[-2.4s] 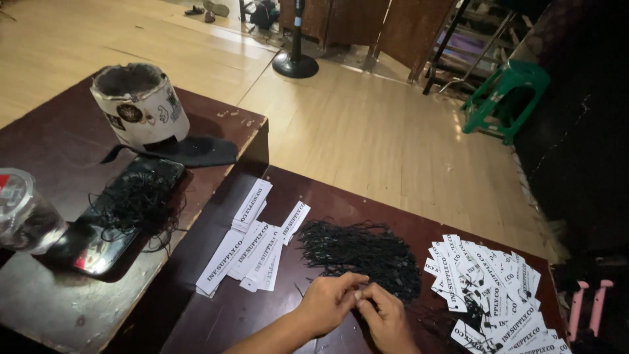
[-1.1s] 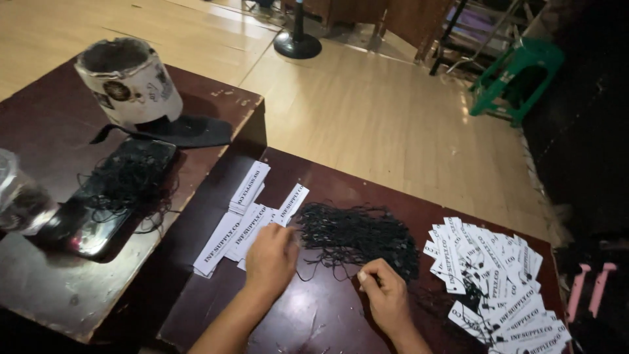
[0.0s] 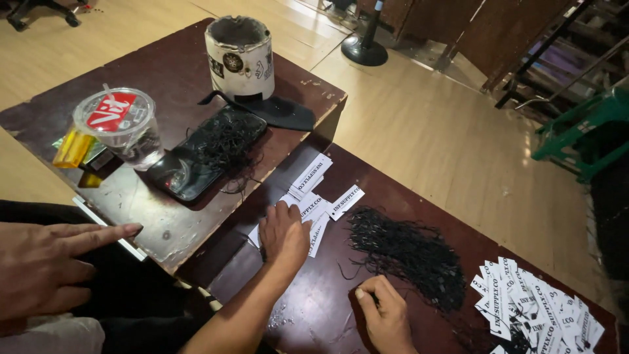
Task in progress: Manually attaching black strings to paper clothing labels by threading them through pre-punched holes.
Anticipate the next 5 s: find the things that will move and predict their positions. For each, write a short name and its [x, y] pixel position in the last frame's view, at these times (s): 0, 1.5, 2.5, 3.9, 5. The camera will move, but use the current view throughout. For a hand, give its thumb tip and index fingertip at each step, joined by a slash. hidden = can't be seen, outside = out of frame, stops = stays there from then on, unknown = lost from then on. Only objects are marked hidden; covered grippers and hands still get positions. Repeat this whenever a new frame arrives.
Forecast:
white INF.SUPPLY.CO paper label: [345, 202] [345, 202] [352, 209] [416, 289] [406, 319]
thin black tag string: [356, 293] [347, 281] [348, 283] [426, 303] [431, 304]
left hand: [310, 224]/[296, 216] [339, 215]/[331, 205] [342, 221]/[332, 214] [415, 281]/[414, 254] [418, 303]/[422, 305]
right hand: [363, 289]/[362, 300] [354, 282]/[354, 292] [355, 282]/[355, 291] [427, 297]/[426, 304] [437, 309]/[434, 312]

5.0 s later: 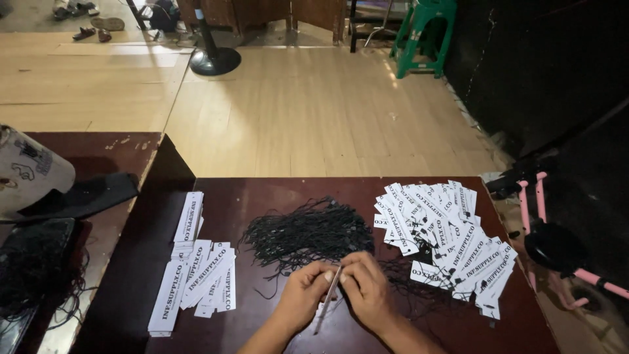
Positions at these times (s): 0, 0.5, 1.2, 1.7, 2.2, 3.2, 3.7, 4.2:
white INF.SUPPLY.CO paper label: [327, 299] [325, 305] [336, 278] [347, 243] [352, 241] [369, 244] [322, 270] [343, 278]
thin black tag string: [339, 272] [336, 279] [316, 275] [322, 267] [324, 261] [348, 294] [332, 310] [346, 302]
left hand: [334, 275]/[339, 275] [333, 276]/[333, 287] [283, 245]/[282, 252] [278, 242]/[273, 253] [285, 248]/[286, 254] [334, 305]/[328, 310] [333, 278]/[331, 292] [344, 290]/[331, 314]
right hand: [345, 273]/[345, 277] [337, 281]/[341, 286] [343, 285]/[348, 288] [361, 267]/[359, 256] [365, 262]/[367, 268] [373, 259]/[374, 245] [331, 305]/[340, 312] [346, 293]/[340, 275]

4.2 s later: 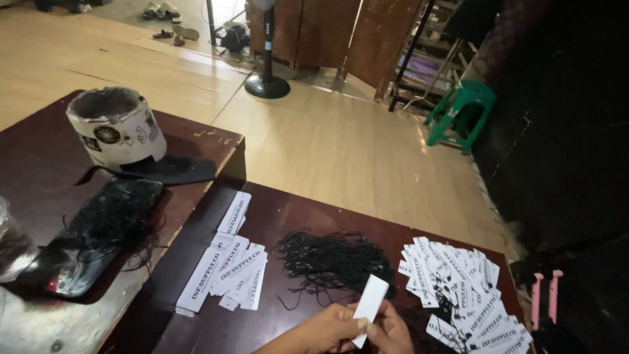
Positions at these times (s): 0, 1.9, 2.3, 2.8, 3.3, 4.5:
white INF.SUPPLY.CO paper label: [369, 308] [472, 315] stops
thin black tag string: hidden hidden hidden [317, 289] [315, 297] [333, 296]
right hand: [366, 324]/[361, 305] [396, 337]/[395, 331] [379, 332]/[377, 321] [328, 297]/[322, 290] [327, 306]/[323, 292] [344, 300]/[336, 292]

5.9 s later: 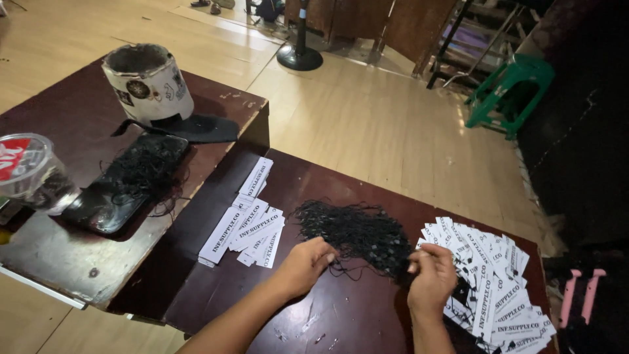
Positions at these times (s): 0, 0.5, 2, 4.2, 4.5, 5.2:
thin black tag string: [374, 262] [370, 264] [332, 277] [352, 266] [353, 269] [330, 280]
left hand: [333, 255]/[339, 254] [340, 261]/[338, 266] [331, 272]/[335, 261] unknown
right hand: [419, 255]/[417, 250] [404, 259]/[399, 253] [333, 279]/[334, 286] [355, 265]/[353, 270] [354, 268]/[353, 271] [331, 281]/[332, 283]

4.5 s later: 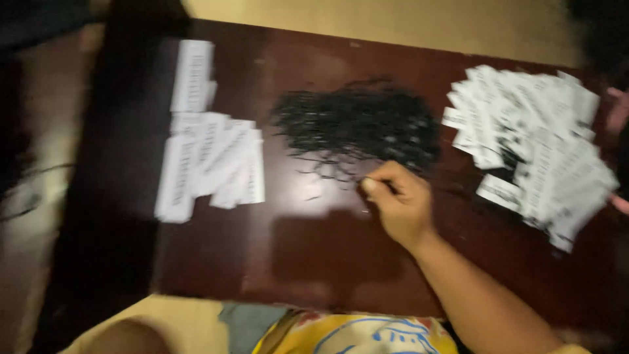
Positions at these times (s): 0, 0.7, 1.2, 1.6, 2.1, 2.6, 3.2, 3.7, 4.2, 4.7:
white INF.SUPPLY.CO paper label: [228, 160] [228, 160] [228, 160] [229, 148] [237, 156] [268, 165] [319, 212] [338, 184] [331, 185] [361, 204]
thin black tag string: [365, 182] [338, 206] [342, 202] [345, 199] [347, 196] [345, 204] [350, 201] [371, 183] [371, 190] [385, 183]
left hand: [205, 317]/[204, 319] [224, 171]/[205, 162] [233, 168]/[204, 153] [227, 151]/[211, 164] [199, 142]/[203, 135] [249, 166]/[255, 163] [286, 165]/[287, 163] [273, 174]/[300, 164] [321, 143]/[320, 125] [362, 160]/[368, 170]
right hand: [366, 181]/[366, 185] [339, 207]/[341, 208] [345, 203]/[346, 207] [350, 200]/[350, 205] [351, 196]/[351, 200] [348, 207]/[347, 207] [350, 200]/[349, 204] [372, 173]/[374, 177] [375, 181]/[377, 187] [397, 181]/[393, 187]

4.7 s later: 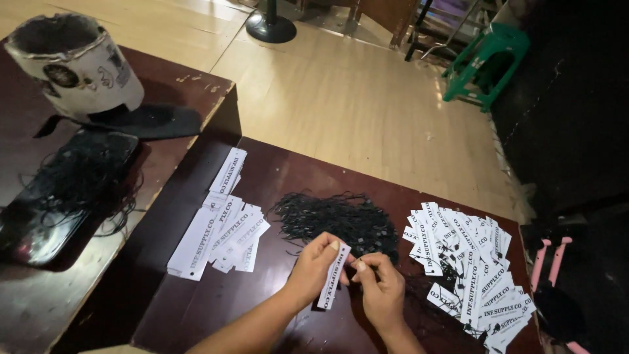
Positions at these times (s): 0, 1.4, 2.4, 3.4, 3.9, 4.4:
white INF.SUPPLY.CO paper label: [333, 276] [341, 275] [334, 286] [397, 228] [397, 248] [467, 293]
thin black tag string: [354, 264] [351, 263] [351, 263] [355, 251] [369, 268] [402, 303]
left hand: [339, 243]/[343, 252] [349, 261]/[349, 267] [344, 256]/[341, 265] [329, 239]/[324, 243] [345, 257]/[341, 260] [353, 271]/[351, 271]
right hand: [362, 263]/[360, 268] [356, 265]/[356, 273] [351, 271]/[352, 261] [388, 248]/[387, 252] [399, 272]/[399, 275] [462, 322]/[466, 313]

